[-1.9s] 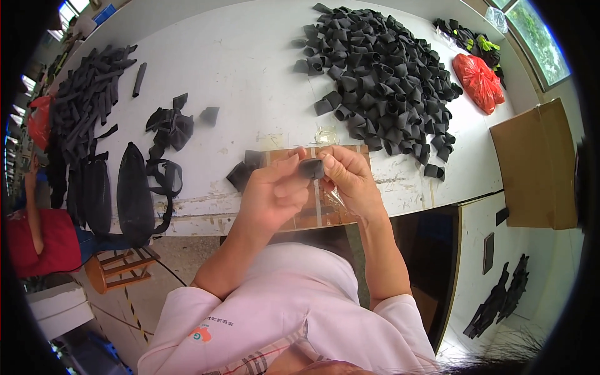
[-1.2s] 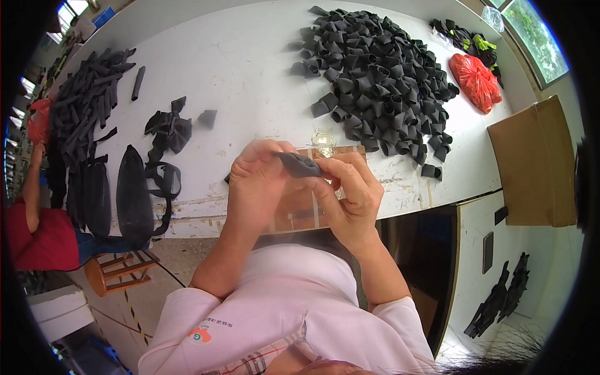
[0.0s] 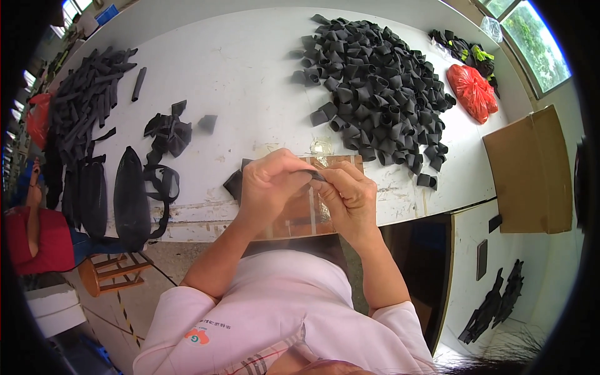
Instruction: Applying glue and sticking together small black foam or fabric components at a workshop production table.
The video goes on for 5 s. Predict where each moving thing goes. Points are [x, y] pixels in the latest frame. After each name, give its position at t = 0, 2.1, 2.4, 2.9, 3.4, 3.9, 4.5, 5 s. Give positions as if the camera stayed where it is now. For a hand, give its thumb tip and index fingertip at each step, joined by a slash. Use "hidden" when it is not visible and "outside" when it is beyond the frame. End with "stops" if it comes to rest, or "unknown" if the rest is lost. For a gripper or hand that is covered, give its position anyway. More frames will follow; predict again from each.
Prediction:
black fabric sleeve piece: [316, 175] [260, 186] [260, 189] [261, 202] [279, 213] [311, 183] [318, 187] [301, 182]
left hand: [306, 177]/[310, 174] [246, 188]/[251, 193] [247, 194]/[249, 194] [261, 208]/[257, 207] [274, 215]/[271, 204] [290, 180]/[300, 163] [304, 182]/[311, 173] [280, 175]/[285, 173]
right hand: [315, 185]/[316, 180] [267, 192]/[269, 191] [269, 200]/[269, 193] [263, 208]/[265, 200] [288, 214]/[287, 214] [323, 168]/[319, 184] [309, 195]/[324, 172] [311, 188]/[317, 183]

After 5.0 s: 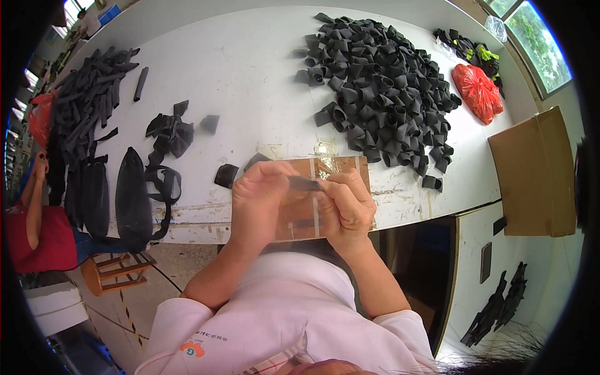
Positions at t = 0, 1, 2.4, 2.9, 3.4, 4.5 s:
black fabric sleeve piece: [304, 184] [298, 213] [303, 220] [380, 153] hidden hidden
black fabric sleeve piece: [226, 175] [226, 175] [226, 175] [229, 173] [249, 176] [276, 231]
left hand: [283, 177]/[288, 175] [287, 218]/[282, 214] [293, 223]/[290, 220] [236, 185]/[228, 174] [237, 182]/[237, 180] [269, 231]/[270, 230]
right hand: [314, 190]/[320, 185] [306, 227]/[312, 228] [307, 231]/[308, 224] [391, 164]/[391, 157] [271, 220]/[280, 203] [290, 228]/[290, 222]

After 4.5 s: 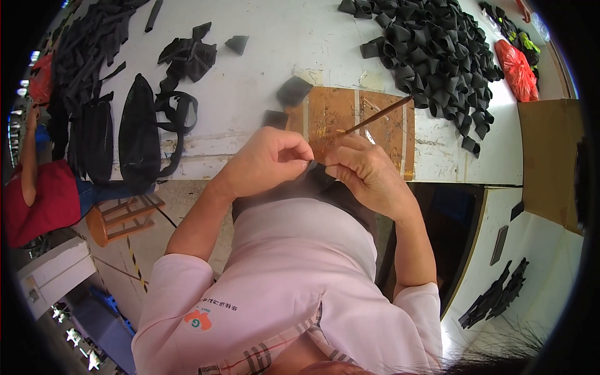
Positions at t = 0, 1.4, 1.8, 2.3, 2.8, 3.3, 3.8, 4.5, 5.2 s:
black fabric sleeve piece: [312, 166] [375, 146] [402, 116] [380, 114] [378, 97] [378, 105] [401, 108] [380, 94] hidden
left hand: [307, 165]/[308, 163] [348, 147]/[351, 137] [353, 114]/[372, 89] [343, 105]/[365, 88] [342, 89]/[362, 81] [356, 95]/[366, 83] [377, 92]/[372, 88] [368, 90]/[363, 82] [293, 100]/[287, 92]
right hand: [332, 163]/[333, 156] [385, 142]/[379, 145] [424, 96]/[402, 118] [396, 95]/[378, 109] [393, 84]/[375, 105] [385, 88]/[368, 110] [359, 127]/[395, 99] [377, 117]/[387, 111] [394, 121]/[384, 126]

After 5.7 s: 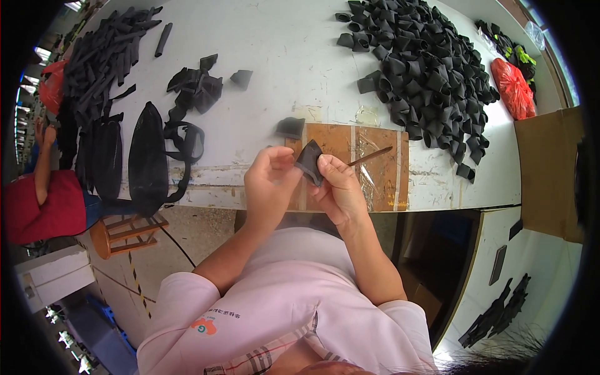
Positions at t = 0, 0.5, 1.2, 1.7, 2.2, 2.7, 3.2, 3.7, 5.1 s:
black fabric sleeve piece: [310, 161] [318, 169] [335, 182] [380, 170] [391, 160] [370, 150] [376, 147] [381, 149] [467, 60]
left hand: [297, 166]/[293, 157] [309, 174]/[307, 175] [327, 182]/[327, 168] [356, 148]/[368, 137] [379, 153]/[384, 139] [343, 139]/[351, 133] [369, 150]/[372, 144] [366, 146]/[370, 139] [294, 119]/[291, 110]
right hand: [324, 156]/[316, 163] [318, 185]/[328, 174] [342, 180]/[343, 175] [397, 141]/[388, 162] [382, 158]/[390, 140] [370, 157]/[379, 158] [380, 154]/[383, 153] [376, 157]/[381, 153] [444, 114]/[431, 111]

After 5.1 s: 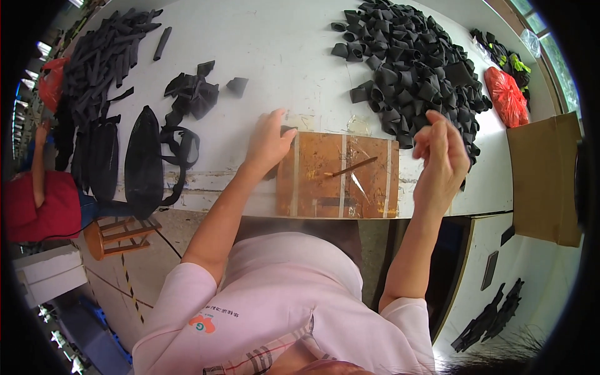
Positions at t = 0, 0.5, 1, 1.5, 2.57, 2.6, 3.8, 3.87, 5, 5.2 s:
black fabric sleeve piece: [287, 132] [314, 159] [325, 169] [325, 187] [365, 173] [366, 171] [402, 166] [412, 176] [336, 187] [331, 185]
left hand: [288, 127]/[285, 118] [307, 154]/[313, 150] [318, 185]/[316, 180] [322, 196]/[322, 191] [342, 156]/[351, 143] [346, 157]/[354, 142] [335, 165]/[339, 142] [334, 174]/[338, 147] [321, 193]/[323, 186] [319, 193]/[320, 187]
right hand: [433, 126]/[422, 122] [305, 177]/[315, 173] [323, 190]/[328, 184] [330, 196]/[334, 187] [373, 146]/[364, 163] [372, 149]/[363, 162] [387, 172]/[390, 173] [398, 176]/[393, 179] [336, 205]/[342, 195] [338, 205]/[343, 197]

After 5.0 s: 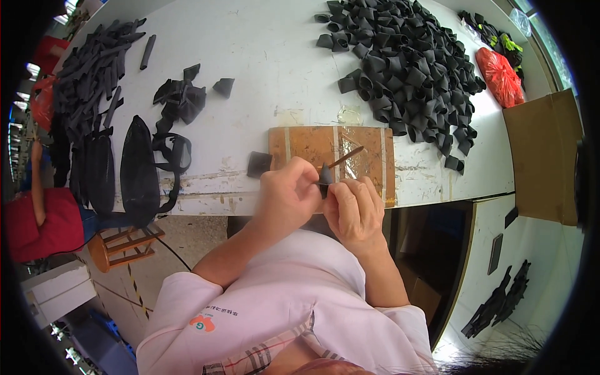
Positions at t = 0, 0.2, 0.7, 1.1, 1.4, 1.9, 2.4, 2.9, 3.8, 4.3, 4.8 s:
black fabric sleeve piece: [259, 165] [259, 165] [263, 166] [291, 187] [295, 195] [288, 182] [307, 182] [331, 193] [350, 158] [347, 151] [341, 152]
left hand: [314, 187]/[314, 179] [312, 187]/[311, 181] [254, 161]/[248, 156] [280, 182]/[278, 179] [282, 184]/[289, 182] [301, 191]/[297, 192] [301, 179]/[300, 175] [327, 182]/[329, 177] [345, 141]/[350, 115] [323, 138]/[330, 133] [346, 155]/[350, 141]
right hand: [329, 197]/[333, 187] [331, 198]/[335, 189] [407, 147]/[403, 144] [303, 171]/[298, 175] [307, 176]/[301, 179] [300, 192]/[308, 185] [319, 186]/[319, 176] [353, 184]/[345, 186] [369, 138]/[362, 147] [349, 169]/[361, 152] [355, 158]/[359, 156]

